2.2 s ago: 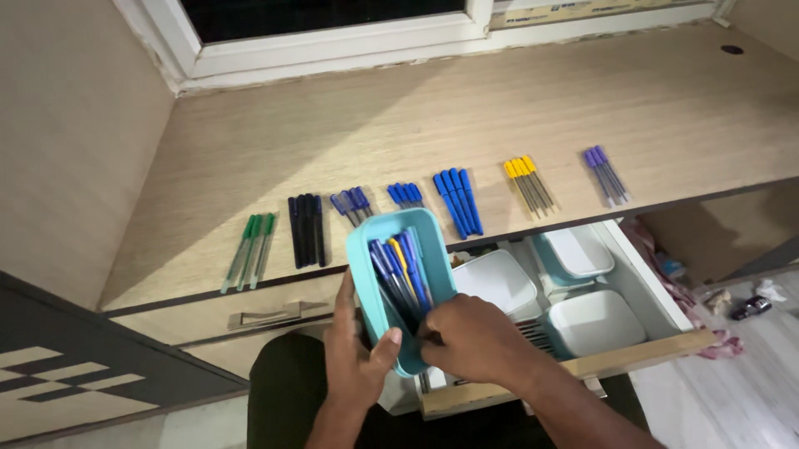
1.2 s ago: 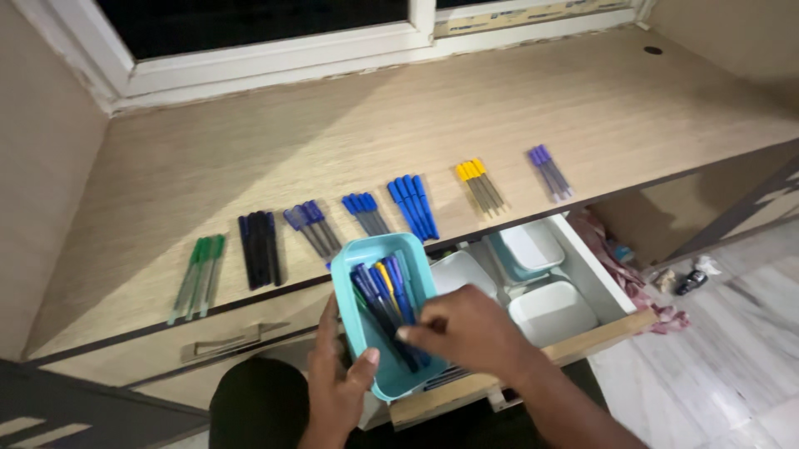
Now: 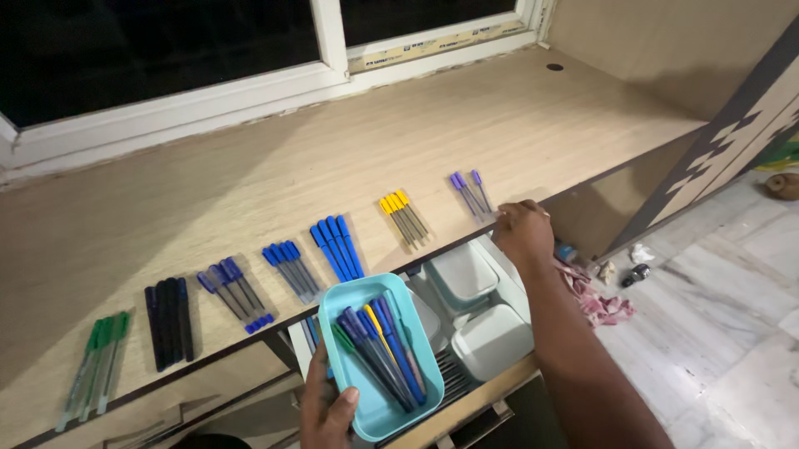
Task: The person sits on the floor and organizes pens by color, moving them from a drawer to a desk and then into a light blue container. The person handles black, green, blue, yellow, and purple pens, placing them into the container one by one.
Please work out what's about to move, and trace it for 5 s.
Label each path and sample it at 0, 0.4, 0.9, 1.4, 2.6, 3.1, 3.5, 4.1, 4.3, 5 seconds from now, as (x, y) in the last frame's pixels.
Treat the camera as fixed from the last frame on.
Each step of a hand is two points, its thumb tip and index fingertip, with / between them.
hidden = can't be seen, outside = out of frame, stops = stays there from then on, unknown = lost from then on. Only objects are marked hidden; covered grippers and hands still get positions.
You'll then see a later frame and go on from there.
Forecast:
light blue container: (380, 357) (382, 355) (386, 354) (374, 341) (371, 334) (377, 338) (385, 346) stops
purple-capped pen: (483, 193) (488, 196) (512, 186) (372, 377) hidden hidden hidden hidden hidden (355, 355)
left hand: (352, 387)/(336, 333) (353, 387)/(335, 332) (356, 382)/(339, 329) (354, 373)/(329, 329) (359, 383)/(333, 328) (364, 384)/(341, 329) (365, 388)/(349, 331) stops
right hand: (505, 216)/(501, 206) (509, 219)/(508, 213) (535, 217)/(526, 223) (428, 393)/(435, 390) (377, 376)/(385, 374) (365, 372)/(382, 369) (375, 377)/(381, 371) (376, 381)/(383, 372) (377, 375)/(388, 367) (376, 370)/(387, 367)

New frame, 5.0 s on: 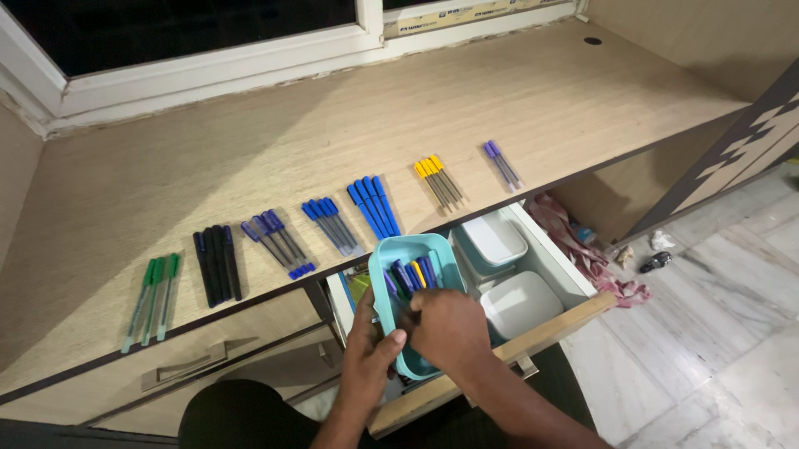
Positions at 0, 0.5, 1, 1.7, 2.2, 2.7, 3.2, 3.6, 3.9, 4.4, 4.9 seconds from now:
purple-capped pen: (397, 297) (402, 299) hidden hidden (402, 321) (401, 318) (400, 316) (397, 311) (395, 309) stops
yellow-capped pen: (451, 180) (451, 180) (451, 180) (451, 180) (451, 180) (465, 179) (470, 203) (401, 305) (384, 308) (386, 317) (387, 317)
right hand: (406, 320)/(416, 319) (411, 306)/(417, 295) (409, 309)/(414, 290) (422, 304)/(427, 294) (458, 179)/(455, 180) (465, 189)/(473, 190) (481, 227)/(486, 231) (413, 330)/(425, 326) (401, 335)/(410, 327) (410, 333)/(411, 326) (423, 299)/(425, 292)

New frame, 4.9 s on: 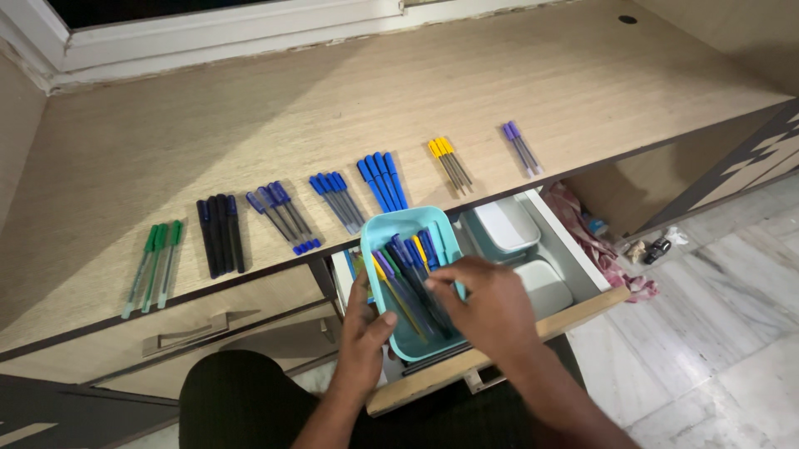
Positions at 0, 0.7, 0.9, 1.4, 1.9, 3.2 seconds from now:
light blue container: (415, 283) (416, 285) (415, 286) (418, 286) (388, 283) (357, 281)
purple-capped pen: (399, 289) (400, 289) (399, 291) (402, 291) (371, 293) (343, 295)
yellow-capped pen: (398, 301) (397, 297) (398, 300) (399, 301) (364, 300) (326, 303)
solid blue pen: (397, 181) (397, 181) (397, 181) (397, 181) (397, 181) (417, 178)
left hand: (396, 315)/(374, 265) (391, 319)/(377, 264) (393, 320)/(377, 265) (397, 321)/(377, 266) (366, 321)/(346, 273) (334, 325)/(319, 275)
right hand: (433, 284)/(435, 276) (434, 304)/(448, 258) (429, 310)/(448, 258) (425, 314)/(444, 260) (437, 232)/(440, 212) (432, 203)/(433, 192)

